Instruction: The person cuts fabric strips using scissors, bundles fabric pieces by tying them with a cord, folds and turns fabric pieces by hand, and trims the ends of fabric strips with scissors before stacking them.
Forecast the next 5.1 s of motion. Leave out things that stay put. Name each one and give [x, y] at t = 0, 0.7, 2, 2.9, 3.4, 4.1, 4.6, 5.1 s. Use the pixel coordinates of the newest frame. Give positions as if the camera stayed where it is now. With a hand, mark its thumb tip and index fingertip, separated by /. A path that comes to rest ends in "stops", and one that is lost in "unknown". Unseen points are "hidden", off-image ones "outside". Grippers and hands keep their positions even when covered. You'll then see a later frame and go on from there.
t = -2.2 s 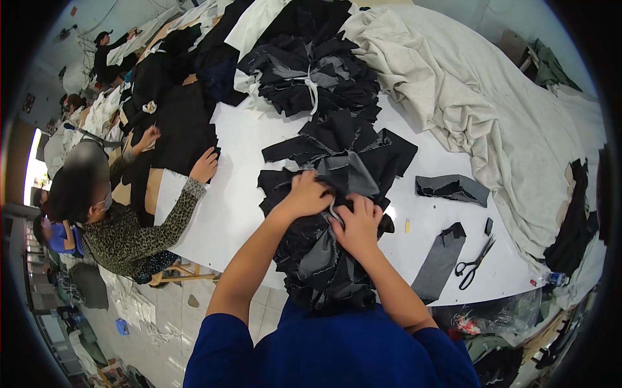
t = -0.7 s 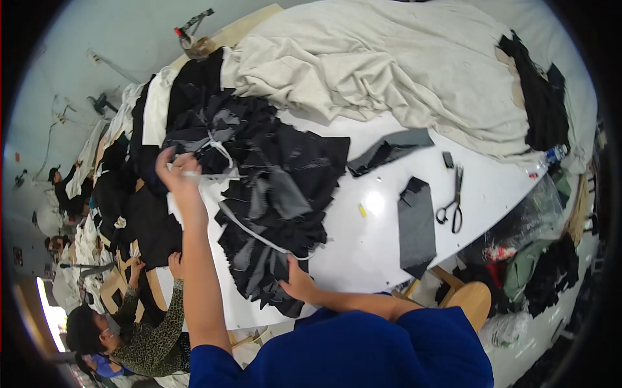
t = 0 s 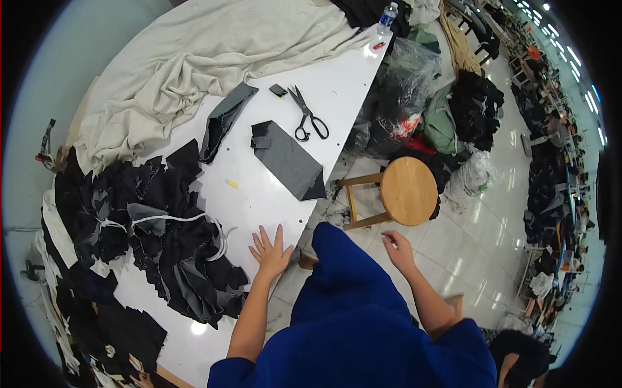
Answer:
round wooden stool: [408, 191] [384, 216] [341, 197] stops
left hand: [294, 250]/[279, 227] [298, 249]/[280, 225] [276, 210]/[263, 198] [278, 211]/[266, 199] [278, 212]/[265, 199] [280, 210]/[263, 202] [279, 211]/[262, 205] [268, 214]/[259, 208]
right hand: [385, 239]/[384, 234] [395, 224]/[397, 222] [345, 111]/[355, 101] [338, 109]/[350, 104] [361, 59]/[342, 65] [499, 63]/[499, 48] [500, 98]/[512, 80] [259, 124]/[253, 120]

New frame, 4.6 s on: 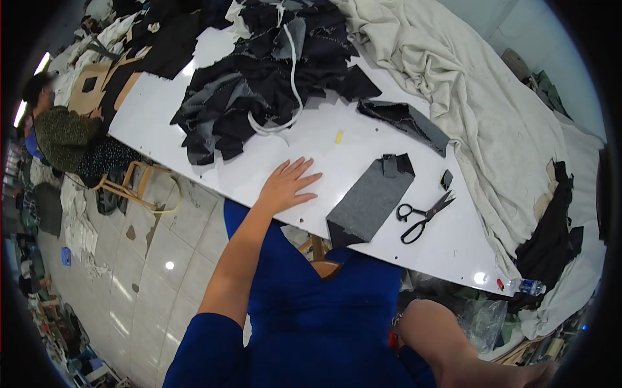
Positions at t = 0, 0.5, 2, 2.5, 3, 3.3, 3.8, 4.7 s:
wide gray denim piece: [369, 203] [369, 203] [371, 200] [343, 201] [347, 216] [353, 223] [377, 235] [354, 226]
black tailor scissors: [426, 216] [426, 216] [428, 214] [446, 228] stops
left hand: [313, 195]/[319, 174] [309, 181]/[315, 171] [340, 260]/[352, 242] [304, 232]/[310, 212] [304, 214]/[296, 208] [291, 214]/[295, 208] [307, 207]/[318, 190] [270, 179]/[286, 171]

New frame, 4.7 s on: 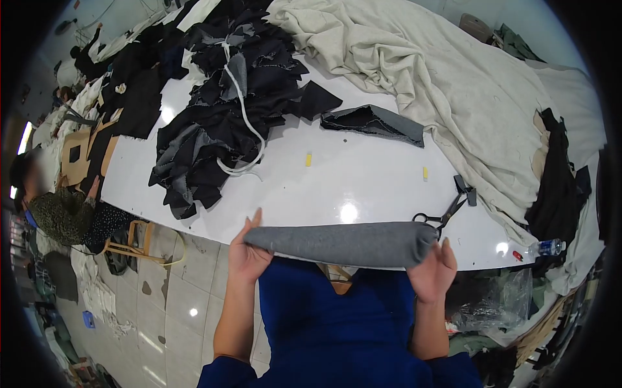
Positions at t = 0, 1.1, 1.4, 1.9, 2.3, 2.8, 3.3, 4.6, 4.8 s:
wide gray denim piece: [342, 243] [364, 228] [370, 262] [363, 268] [354, 277] [350, 272] [301, 258] [346, 262] [340, 256]
left hand: [245, 220]/[258, 209] [322, 260]/[313, 229] [346, 278]/[337, 242] [342, 271]/[341, 241] [338, 268]/[337, 263] [322, 260]/[325, 259] [208, 227]/[214, 224] [350, 264]/[350, 264] [343, 261]/[337, 262]
right hand: [444, 240]/[428, 231] [381, 280]/[382, 255] [362, 270]/[356, 256] [372, 259]/[370, 243] [349, 265]/[353, 263] [340, 272]/[344, 267] [368, 270]/[365, 250] [370, 276]/[386, 229] [374, 273]/[369, 235]

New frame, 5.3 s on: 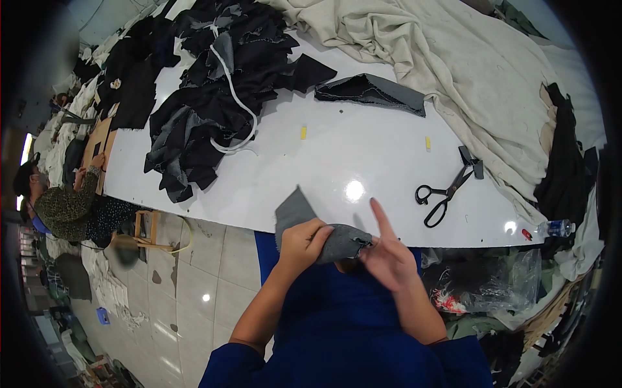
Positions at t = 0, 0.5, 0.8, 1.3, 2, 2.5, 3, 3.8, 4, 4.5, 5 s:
wide gray denim piece: [324, 237] [386, 242] [397, 236] [371, 201] [353, 192] [355, 182] [365, 144] [366, 139] [367, 140] [365, 139] [371, 142]
left hand: [331, 229]/[328, 231] [327, 276]/[337, 238] [365, 278]/[356, 222] [302, 219]/[303, 210] [311, 215]/[305, 188] [324, 207]/[312, 181] [340, 160]/[325, 139] [339, 152]/[322, 133] [338, 152]/[322, 133] [338, 152]/[322, 131] [338, 152]/[337, 133]
right hand: [375, 245]/[369, 204] [431, 194]/[422, 190] [434, 185]/[420, 184] [452, 164]/[448, 157] [372, 198]/[373, 175] [355, 197]/[354, 175] [367, 157]/[368, 138] [364, 153]/[364, 133] [364, 153]/[365, 134] [365, 152]/[366, 133] [441, 153]/[447, 154]

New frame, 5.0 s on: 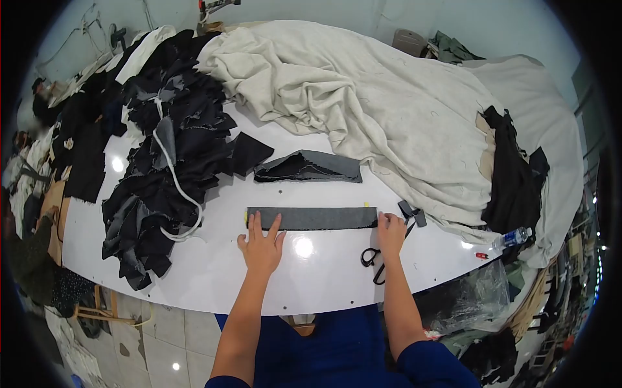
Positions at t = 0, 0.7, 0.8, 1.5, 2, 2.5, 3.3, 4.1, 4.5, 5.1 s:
gray denim strip: [308, 171] [308, 171] [308, 171] [308, 171] [290, 163] [301, 279] [302, 286] [297, 256] [314, 219] [317, 218]
left hand: [282, 234]/[278, 216] [281, 234]/[277, 215] [281, 234]/[277, 215] [280, 232]/[267, 211] [275, 235]/[265, 217] [237, 277]/[253, 271] [248, 308]/[246, 307] [232, 257]/[232, 254] [238, 225]/[242, 225] [257, 224]/[254, 224]
right hand: [381, 215]/[387, 213] [375, 209]/[378, 212] [375, 209]/[379, 212] [364, 186]/[369, 177] [308, 159]/[303, 150] [317, 290]/[310, 279] [355, 246]/[358, 249] [362, 244]/[361, 237] [379, 217]/[373, 216] [383, 214]/[380, 210]

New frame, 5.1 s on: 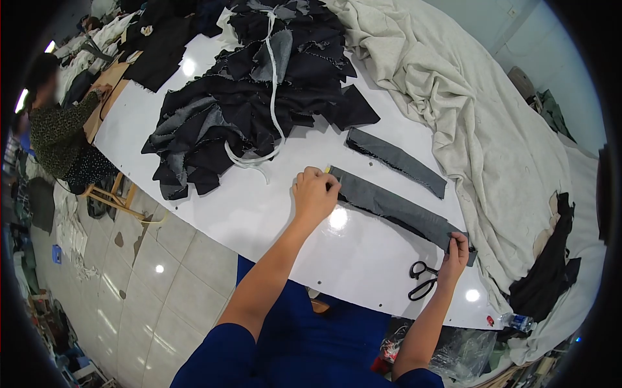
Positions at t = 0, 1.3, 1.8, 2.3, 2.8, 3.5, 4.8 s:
left hand: [336, 186]/[332, 185] [331, 175]/[332, 168] [332, 176]/[336, 173] [382, 203]/[390, 182] [384, 214]/[388, 191] [374, 211]/[384, 191] [426, 245]/[437, 226]
right hand: [453, 239]/[452, 234] [437, 230]/[444, 221] [411, 234]/[424, 218] [412, 233]/[421, 218] [434, 222]/[438, 226] [376, 208]/[394, 189] [430, 268]/[434, 262]

